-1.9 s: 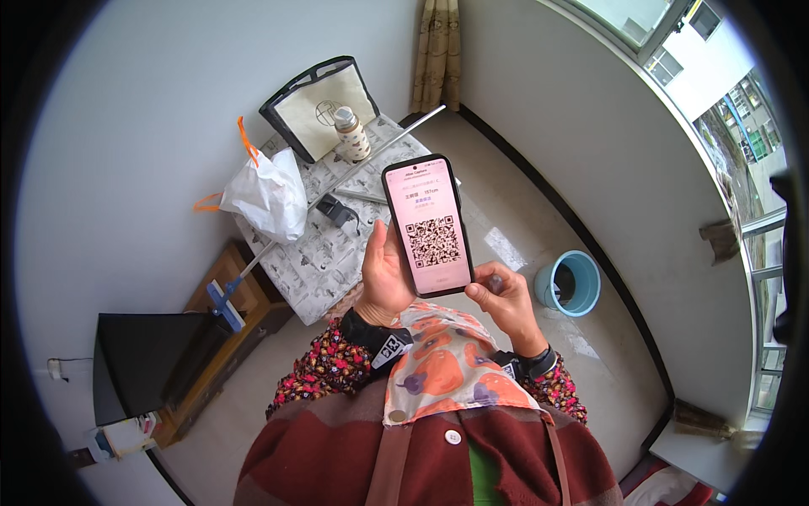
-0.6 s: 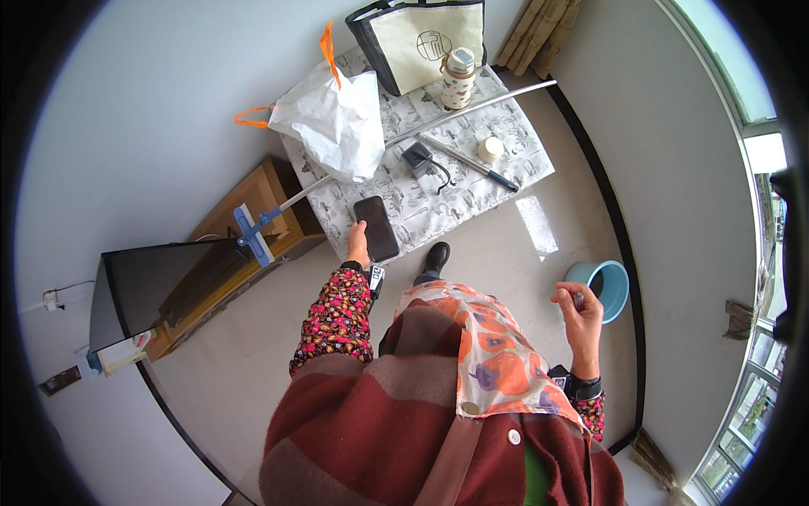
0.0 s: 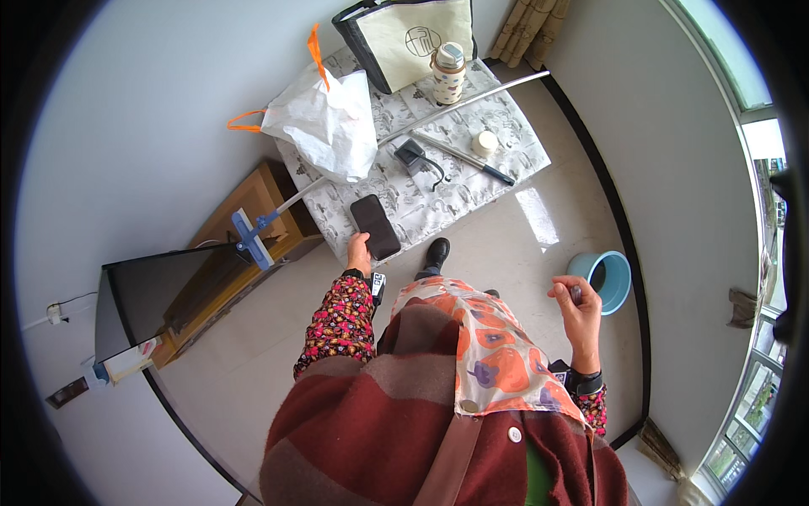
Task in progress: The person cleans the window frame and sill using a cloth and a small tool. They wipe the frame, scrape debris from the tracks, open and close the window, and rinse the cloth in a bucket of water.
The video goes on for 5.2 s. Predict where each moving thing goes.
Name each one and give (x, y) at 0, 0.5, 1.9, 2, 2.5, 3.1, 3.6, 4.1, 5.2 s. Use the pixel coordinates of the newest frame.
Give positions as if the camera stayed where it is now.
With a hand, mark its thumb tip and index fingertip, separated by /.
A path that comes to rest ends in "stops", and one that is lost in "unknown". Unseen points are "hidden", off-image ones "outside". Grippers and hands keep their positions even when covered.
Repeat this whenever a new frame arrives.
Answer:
black smartphone: (375, 226) (376, 224) (377, 225) (375, 224) (400, 238) (400, 238) (400, 238) hidden hidden
small screwdriver: (575, 293) (578, 295) (576, 303) (576, 301) (587, 314) (626, 393) (649, 391) (684, 327) (756, 264)
gray cleaning cloth: (742, 307) (742, 307) (742, 307) (742, 307) (742, 307) (742, 307) (742, 307) (742, 307) (751, 289)
left hand: (366, 232)/(368, 226) (386, 248)/(362, 226) (367, 235)/(365, 227) (363, 234)/(364, 227) (389, 187)/(395, 182) (599, 267)/(603, 267) (642, 291)/(644, 291) (681, 212)/(682, 215) (756, 223)/(760, 225)
right hand: (555, 284)/(554, 283) (558, 286)/(557, 285) (556, 293)/(556, 290) (555, 292)/(554, 288) (582, 306)/(578, 304) (631, 382)/(626, 378) (643, 397)/(648, 387) (688, 315)/(684, 316) (757, 263)/(758, 268)

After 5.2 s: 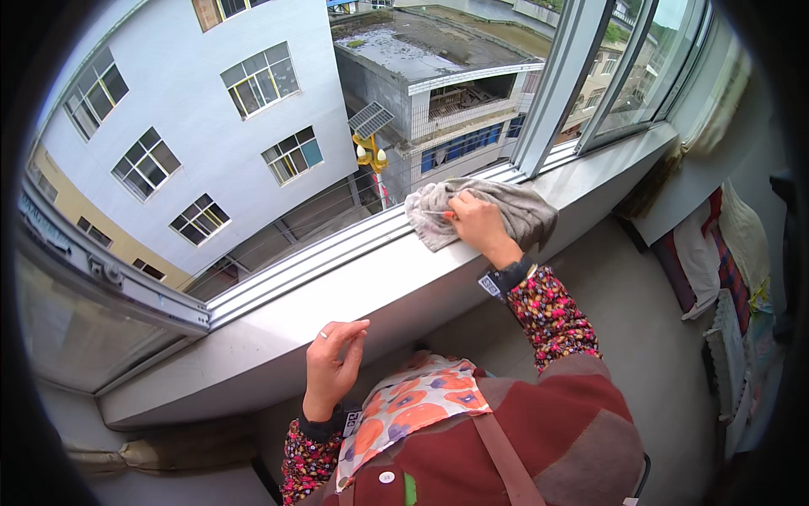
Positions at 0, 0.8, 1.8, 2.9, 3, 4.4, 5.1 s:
small screwdriver: (447, 215) (426, 295) (541, 191) (530, 189) (528, 188) (522, 190) (512, 183)
gray cleaning cloth: (493, 210) (360, 273) (476, 234) (474, 233) (474, 234) (479, 246) (482, 242)
left hand: (362, 334)/(363, 318) (312, 242)/(336, 235) (438, 242)/(438, 221) (431, 241)/(432, 220) (431, 241)/(432, 221) (441, 258)/(466, 230) (449, 252)/(466, 218)
right hand: (446, 213)/(455, 208) (416, 303)/(418, 286) (540, 198)/(542, 189) (532, 198)/(533, 192) (532, 197)/(533, 192) (524, 199)/(526, 194) (528, 173)/(530, 173)

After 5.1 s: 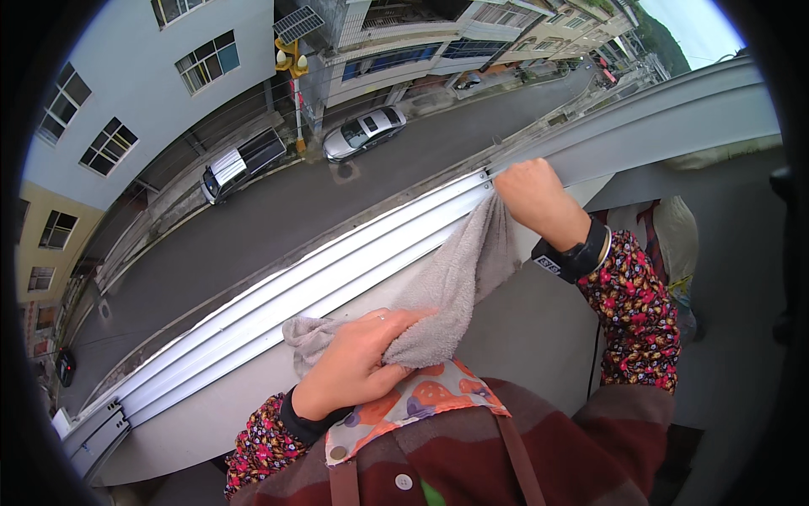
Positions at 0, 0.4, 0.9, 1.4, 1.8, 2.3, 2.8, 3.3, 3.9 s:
small screwdriver: (488, 208) (482, 201) (498, 196) (488, 192) (493, 187) (479, 176) (439, 206) (336, 260) (201, 326)
gray cleaning cloth: (436, 297) (440, 307) (433, 285) (438, 291) (430, 289) (420, 298) (393, 307) (362, 332) (255, 386)
left hand: (404, 366)/(433, 314) (413, 397)/(430, 362) (411, 360)/(427, 320) (417, 359)/(436, 324) (406, 363)/(427, 322) (405, 360)/(418, 324) (392, 393)/(408, 360) (460, 415)/(456, 377) (339, 447)/(328, 403)
right hand: (511, 192)/(514, 194) (490, 197)/(487, 192) (503, 210)/(508, 210) (493, 198)/(502, 202) (499, 195)/(505, 196) (490, 176)/(491, 178) (441, 213)/(438, 205) (341, 268)/(331, 260) (211, 323)/(209, 314)

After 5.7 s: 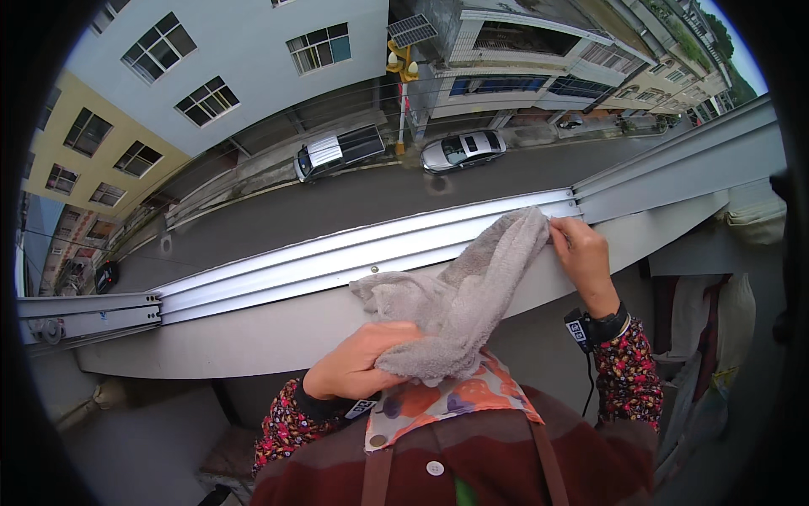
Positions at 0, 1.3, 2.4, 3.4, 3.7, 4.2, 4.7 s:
small screwdriver: (550, 221) (442, 233) (595, 300) (572, 213) (558, 213) hidden hidden
gray cleaning cloth: (461, 301) (389, 323) (467, 283) (469, 288) (462, 286) (462, 290) (469, 289)
left hand: (408, 376)/(435, 354) (271, 382)/(309, 358) (551, 214)/(553, 205) (536, 239)/(560, 214) (518, 231)/(544, 220) (537, 228)/(555, 224) (548, 233)/(566, 227)
right hand: (552, 229)/(553, 224) (445, 238)/(449, 234) (592, 308)/(597, 303) (569, 229)/(570, 228) (560, 230)/(561, 228) (570, 225)/(574, 224) (588, 235)/(593, 228)

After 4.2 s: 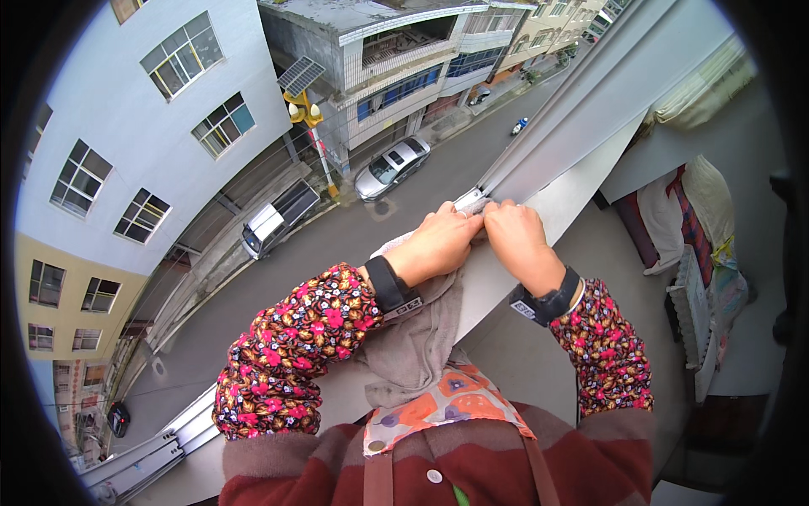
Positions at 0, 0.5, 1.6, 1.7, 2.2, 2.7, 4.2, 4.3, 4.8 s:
left hand: (460, 240)/(477, 227) (471, 241)/(487, 227) (469, 231)/(490, 214) (471, 228)/(494, 210) (470, 246)/(490, 231) (481, 244)/(493, 235) (469, 246)/(477, 242) stops
right hand: (494, 218)/(498, 216) (514, 222)/(516, 213) (505, 201)/(508, 198) (505, 195)/(510, 192) (501, 221)/(503, 219) (506, 214)/(510, 216) (512, 229)/(512, 224) (512, 228)/(513, 224) (502, 212)/(507, 215)

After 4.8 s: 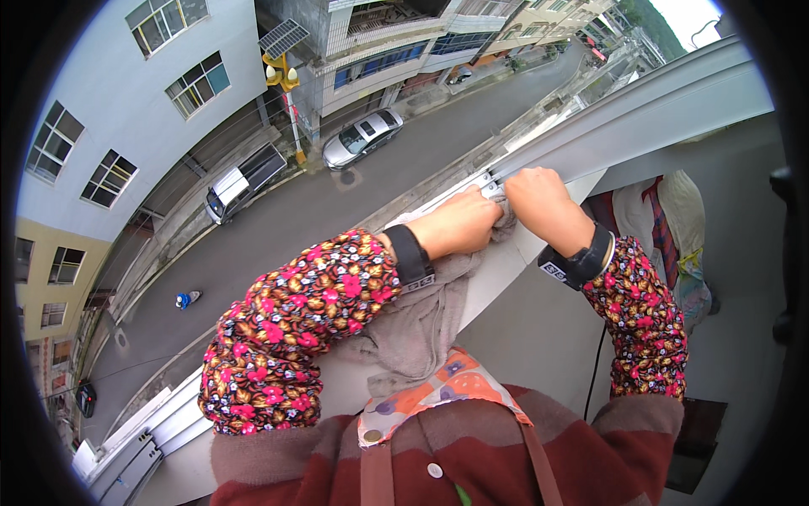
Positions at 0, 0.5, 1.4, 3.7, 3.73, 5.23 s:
small screwdriver: hidden hidden (427, 219) (524, 237) (523, 237) (521, 247)
gray cleaning cloth: (417, 323) (415, 319) (393, 346) (383, 335) (381, 330) (385, 336)
left hand: (480, 230)/(486, 227) (475, 221)/(486, 218) (396, 294)/(399, 288) (457, 218)/(465, 192) (466, 215)/(477, 189) (478, 230)/(485, 219)
right hand: (517, 199)/(521, 202) (513, 193)/(516, 196) (435, 232)/(432, 226) (523, 245)/(523, 237) (523, 245)/(523, 238) (517, 251)/(521, 244)

